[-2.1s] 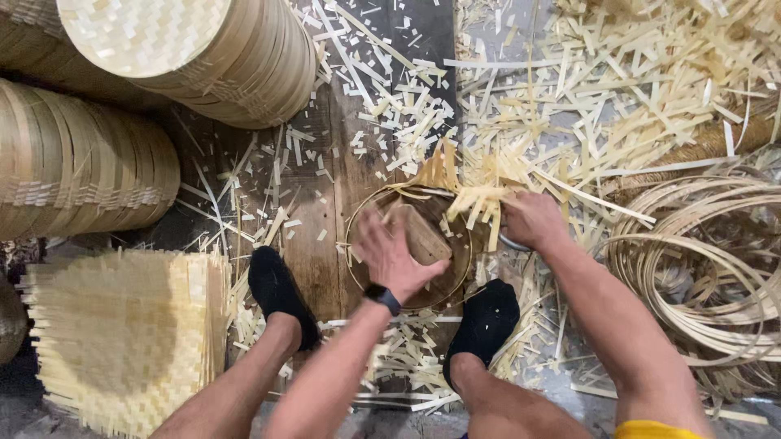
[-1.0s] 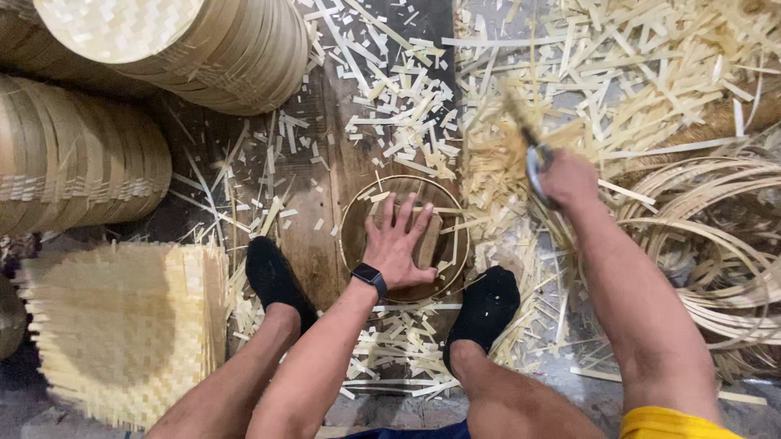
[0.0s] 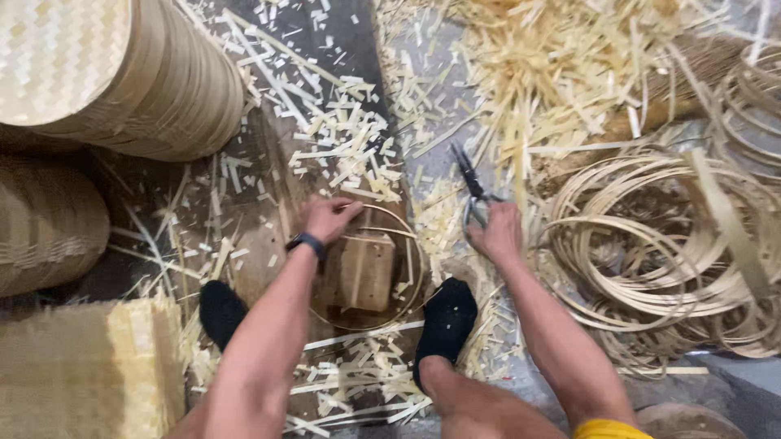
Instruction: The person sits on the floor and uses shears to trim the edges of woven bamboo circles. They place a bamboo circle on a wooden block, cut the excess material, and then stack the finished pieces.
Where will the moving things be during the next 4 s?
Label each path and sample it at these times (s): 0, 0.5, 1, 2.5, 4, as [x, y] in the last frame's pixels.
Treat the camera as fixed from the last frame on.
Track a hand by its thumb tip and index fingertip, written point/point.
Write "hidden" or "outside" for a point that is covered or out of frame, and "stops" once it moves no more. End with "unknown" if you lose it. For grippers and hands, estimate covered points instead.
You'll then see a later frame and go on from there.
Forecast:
metal shears: [476, 195] [462, 205] stops
round wooden block: [362, 268] [377, 271] [367, 277] [386, 249] [273, 305]
round woven bamboo tray: [360, 263] [375, 269] [366, 278] [365, 228] [331, 167]
left hand: [360, 209]/[351, 206] [361, 199]/[352, 193] [317, 260]/[312, 263] [330, 230]/[335, 210] [292, 230]/[305, 218]
right hand: [464, 231]/[478, 216] [425, 253]/[432, 256] [425, 264]/[427, 264] [407, 268]/[415, 232] [460, 268]/[488, 241]

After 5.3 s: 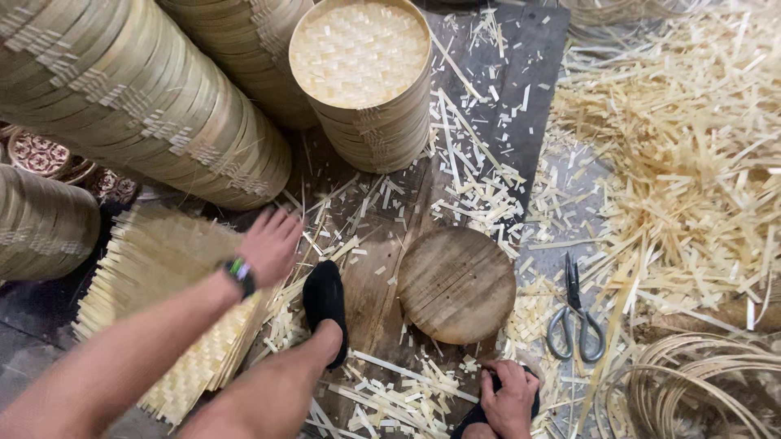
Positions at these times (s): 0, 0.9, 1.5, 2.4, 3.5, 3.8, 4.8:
woven bamboo mat: [171, 305] [178, 279] [388, 234] [462, 280] [460, 272] stops
thin bamboo hoop: hidden hidden hidden hidden outside outside [555, 255]
left hand: [296, 251]/[302, 213] [246, 283]/[240, 265] [394, 294]/[430, 275] [397, 275]/[386, 265] [427, 354]/[427, 360] [461, 389]/[454, 382] [429, 197]/[457, 207]
right hand: [483, 374]/[486, 365] [481, 360]/[480, 353] [508, 332]/[498, 328] [516, 312]/[521, 309] outside outside [749, 269]/[706, 313]

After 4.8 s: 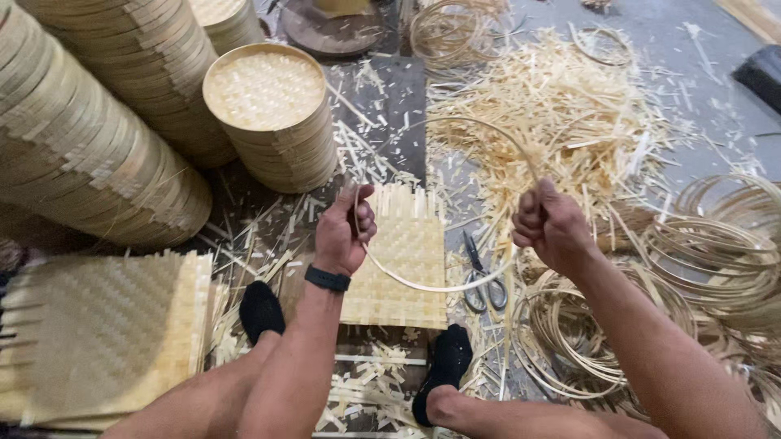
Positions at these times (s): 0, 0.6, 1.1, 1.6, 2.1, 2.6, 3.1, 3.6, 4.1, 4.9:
woven bamboo mat: [397, 259] [397, 259] [397, 259] [397, 259] [397, 259] [397, 259] [399, 252] [405, 254] [400, 269] [399, 274]
thin bamboo hoop: [449, 204] [402, 213] [390, 247] [388, 282] [391, 281] [389, 278] [400, 278] [398, 279] [399, 283] [396, 287]
left hand: [349, 186]/[372, 191] [315, 202]/[326, 217] [325, 234]/[328, 239] [338, 284]/[331, 279] [340, 285]/[333, 282] [340, 282]/[334, 281] [395, 238]/[392, 229] [391, 231]/[390, 227] [397, 234]/[391, 243] [374, 235]/[363, 248]
right hand: [555, 176]/[544, 212] [494, 190]/[481, 216] [453, 242]/[454, 242] [438, 281]/[444, 275] [440, 278]/[446, 274] [436, 278]/[441, 275] [394, 323]/[380, 281] [369, 331]/[373, 291] [413, 232]/[412, 235] [428, 244]/[428, 264]

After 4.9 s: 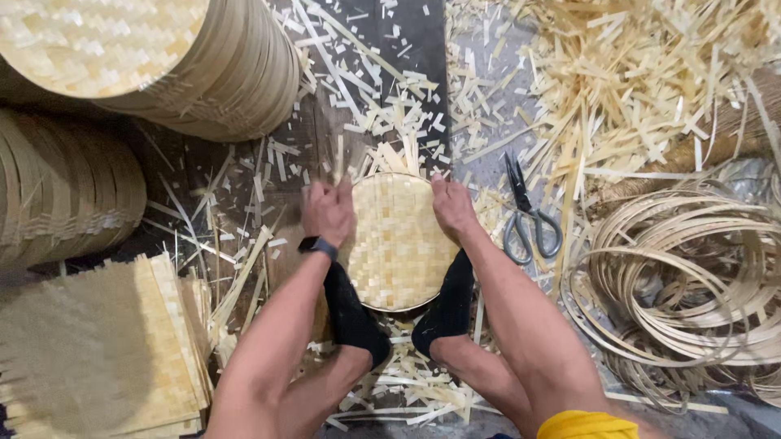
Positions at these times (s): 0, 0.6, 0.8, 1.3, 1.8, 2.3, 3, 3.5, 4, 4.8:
metal shears: [525, 213] [525, 213] [525, 213] [507, 217] [519, 292] [499, 240] [496, 241] [502, 243] [491, 235] [465, 215]
round wooden block: hidden [404, 257] [393, 243] [392, 255] [385, 233] [406, 247] [411, 256] [407, 250] [407, 256] [399, 260]
woven bamboo mat: [394, 240] [399, 232] [398, 249] [388, 249] [383, 234] [403, 246] [407, 254] [404, 250] [404, 257] [398, 262]
thin bamboo hoop: [394, 241] [397, 236] [396, 249] [385, 251] [383, 237] [402, 248] [406, 257] [402, 253] [402, 256] [397, 261]
left hand: [353, 175]/[343, 188] [386, 231]/[352, 203] [399, 294]/[404, 282] [382, 301]/[406, 223] [414, 267]/[390, 193] [436, 271]/[396, 207] [424, 294]/[416, 217] [438, 279]/[413, 217] [421, 300]/[427, 235] [435, 278]/[391, 223]
right hand: [436, 174]/[438, 197] [639, 195]/[646, 212] [583, 242]/[581, 241] [505, 251]/[522, 234] [510, 299]/[526, 295] [496, 244]/[513, 238] [492, 240]/[503, 226] [491, 222]/[496, 220] [497, 221]/[508, 217] [479, 224]/[502, 217]

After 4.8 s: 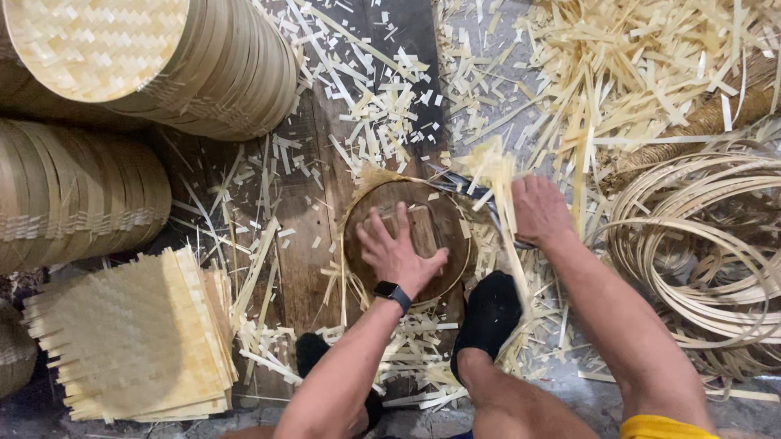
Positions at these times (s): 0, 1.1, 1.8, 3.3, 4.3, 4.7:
metal shears: [478, 195] [473, 202] [460, 205] [491, 212] [557, 173] [557, 173]
round wooden block: [409, 238] [411, 238] [403, 242] [394, 242] [416, 255] [409, 252]
left hand: [445, 256]/[401, 201] [429, 278]/[401, 202] [440, 266]/[393, 202] [414, 292]/[428, 217] [425, 190]/[418, 186] [361, 229]/[354, 224]
right hand: [493, 204]/[517, 196] [498, 211]/[513, 198] [482, 217]/[508, 199] [492, 212]/[505, 205] [467, 243]/[471, 243] [468, 254]/[468, 251]

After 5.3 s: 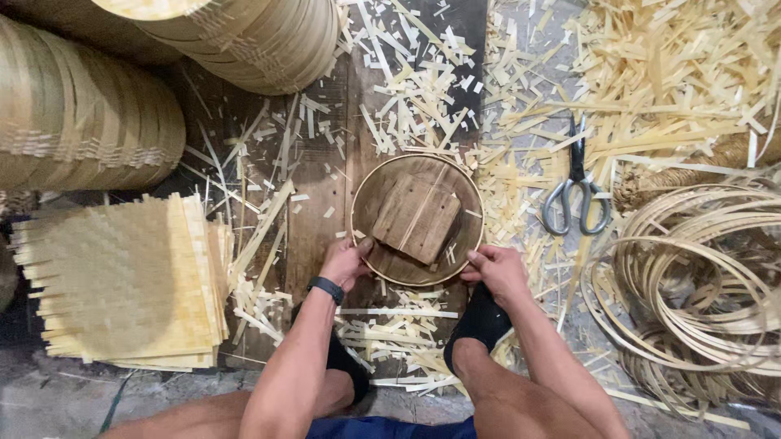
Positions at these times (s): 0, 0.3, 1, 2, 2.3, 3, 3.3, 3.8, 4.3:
round wooden block: [417, 218] [414, 216] [442, 205] [477, 245] [457, 225] [425, 259] stops
woven bamboo mat: [417, 219] [413, 217] [423, 180] [356, 164] [351, 178] [413, 181] [433, 169] outside outside
thin bamboo hoop: [417, 219] [413, 217] [423, 180] [356, 164] [351, 178] [413, 181] [433, 169] outside outside
left hand: [368, 239]/[369, 238] [370, 251]/[376, 247] [375, 241]/[376, 209] [286, 153]/[300, 159] [256, 178]/[279, 178] [388, 250]/[382, 223] [382, 230]/[401, 217] outside outside
right hand: [470, 251]/[466, 256] [462, 254]/[461, 252] [450, 235]/[478, 199] [522, 256]/[489, 232] [497, 246]/[465, 233] [475, 260]/[478, 260] [477, 260]/[479, 261] [476, 253]/[479, 254] [477, 254]/[480, 254]

